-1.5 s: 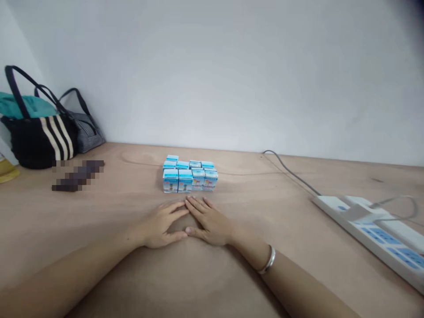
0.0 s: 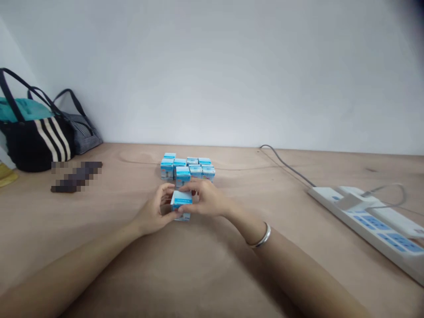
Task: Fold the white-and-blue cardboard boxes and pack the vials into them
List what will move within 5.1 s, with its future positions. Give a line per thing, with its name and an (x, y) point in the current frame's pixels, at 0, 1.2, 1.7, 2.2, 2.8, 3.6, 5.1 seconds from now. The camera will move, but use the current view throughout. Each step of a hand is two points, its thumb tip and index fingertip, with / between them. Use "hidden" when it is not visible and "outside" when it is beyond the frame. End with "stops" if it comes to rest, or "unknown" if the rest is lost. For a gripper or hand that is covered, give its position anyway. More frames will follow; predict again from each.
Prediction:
white-and-blue cardboard box: (182, 205) (183, 208) (186, 210) (186, 211) (186, 205) (190, 205) (187, 206)
clear vial with green cap: hidden (180, 201) (182, 202) (184, 200) (195, 202) (201, 200) (210, 184)
left hand: (179, 210)/(175, 188) (183, 214)/(176, 194) (179, 212)/(176, 201) (182, 213)/(178, 202) (186, 206)/(190, 200) (188, 208)/(197, 200) (184, 208)/(192, 200)
right hand: (180, 209)/(179, 195) (186, 195)/(192, 202) (189, 200)/(188, 201) (193, 196)/(189, 201) (201, 205)/(200, 205) (207, 201)/(210, 202) (221, 208)/(227, 211)

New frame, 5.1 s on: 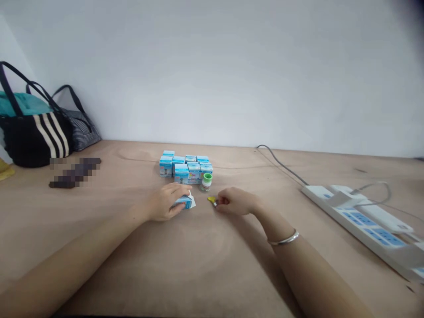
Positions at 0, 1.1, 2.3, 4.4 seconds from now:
white-and-blue cardboard box: (185, 201) (183, 199) (184, 201) (152, 204)
key ring with yellow tab: (214, 202) (229, 191) stops
left hand: (182, 204)/(190, 196) (177, 193)/(179, 187) (176, 193)/(180, 186) (155, 205)/(157, 196)
right hand: (218, 205)/(224, 207) (192, 204)/(186, 198) (200, 192)/(197, 184) (208, 185)/(212, 174)

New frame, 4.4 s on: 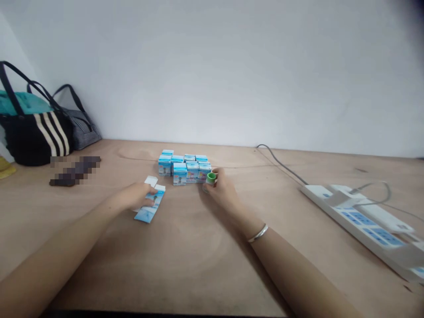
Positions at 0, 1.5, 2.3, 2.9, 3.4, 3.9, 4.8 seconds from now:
white-and-blue cardboard box: (150, 202) (142, 187) stops
white-and-blue cardboard box: (180, 174) (184, 196) (188, 197) (186, 202) (187, 202) (187, 203) (181, 196)
clear vial with blue cap: hidden hidden hidden hidden (188, 195) (187, 194) (203, 193)
key ring with yellow tab: hidden hidden hidden hidden (192, 198) (193, 199) (216, 203)
left hand: (153, 203)/(156, 195) (180, 198)/(183, 180) (186, 209)/(191, 185) (187, 208)/(188, 187) (186, 213)/(189, 185) (185, 208)/(177, 187) (186, 202)/(189, 181)
right hand: (207, 184)/(210, 173) (185, 197)/(187, 183) (197, 177)/(193, 173) (189, 195)/(188, 194) (195, 189)/(195, 191) (196, 194)/(192, 194) (212, 188)/(215, 192)

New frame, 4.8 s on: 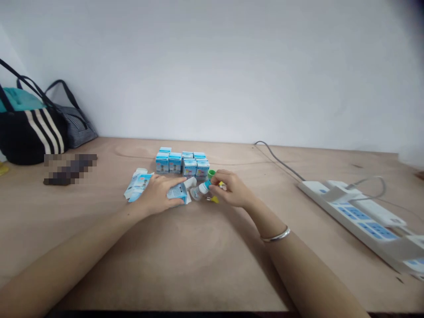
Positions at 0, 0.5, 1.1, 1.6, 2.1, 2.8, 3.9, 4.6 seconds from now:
white-and-blue cardboard box: (179, 193) (174, 199) (192, 206) (184, 199) (186, 197) (186, 197) (185, 201) (186, 203)
clear vial with blue cap: (201, 190) (199, 179) stops
key ring with yellow tab: (213, 200) (213, 200) (219, 188) (225, 193) stops
left hand: (184, 199)/(187, 179) (180, 204)/(181, 187) (191, 219)/(188, 211) (177, 189)/(177, 189) (172, 190)/(179, 182) (173, 196)/(176, 190) (169, 202)/(183, 192) (170, 208)/(174, 205)
right hand: (210, 185)/(214, 189) (206, 177)/(208, 177) (213, 183)/(219, 187) (187, 208)/(192, 199) (190, 207)/(196, 199) (189, 208)/(196, 201) (191, 209)/(184, 193) (194, 210)/(184, 198)

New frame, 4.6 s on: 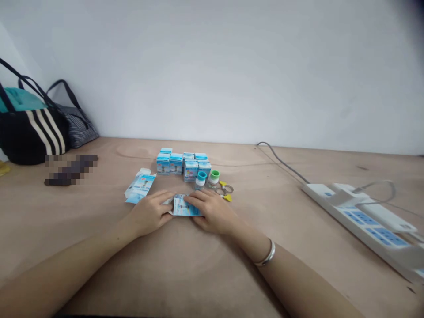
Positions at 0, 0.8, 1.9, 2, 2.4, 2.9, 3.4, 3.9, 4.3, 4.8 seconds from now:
white-and-blue cardboard box: (187, 206) (183, 200) (124, 181) (126, 182) (118, 186) stops
white-and-blue cardboard box: (191, 170) (191, 170) (191, 170) (191, 170) (191, 170) (191, 174) (178, 192) (182, 196) (184, 196) (181, 199)
left hand: (171, 210)/(175, 207) (171, 203)/(183, 199) (125, 183)/(121, 174) (127, 185)/(122, 177) (180, 173)/(181, 158) (191, 175)/(186, 167) (180, 195)/(178, 181) (185, 201)/(175, 180) (185, 204)/(185, 179) (184, 202)/(183, 179)
right hand: (195, 212)/(185, 200) (191, 204)/(184, 200) (193, 208)/(190, 198) (193, 207)/(190, 199) (191, 207)/(191, 205) (191, 204)/(193, 199) (184, 203)/(183, 179) (182, 187)/(182, 187) (188, 174)/(189, 171) (193, 191)/(188, 192)

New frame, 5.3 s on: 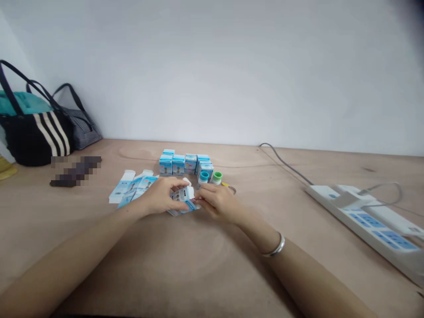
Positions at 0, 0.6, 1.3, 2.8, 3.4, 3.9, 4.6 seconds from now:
white-and-blue cardboard box: (183, 199) (181, 200) (178, 202) (181, 192) (180, 199) (181, 200) (185, 210)
clear vial with pink cap: (195, 200) (215, 190) (208, 192) (213, 188) stops
key ring with yellow tab: hidden hidden (190, 189) (223, 190) stops
left hand: (187, 206)/(190, 185) (184, 207)/(186, 190) (175, 209)/(181, 193) (178, 204)/(181, 183) (182, 205)/(177, 191) (170, 191)/(182, 182) (175, 216)/(184, 213)
right hand: (200, 197)/(198, 200) (226, 183)/(222, 184) (207, 191)/(208, 188) (228, 194)/(232, 200) (189, 203)/(184, 197) (190, 205)/(181, 198) (196, 221)/(186, 215)

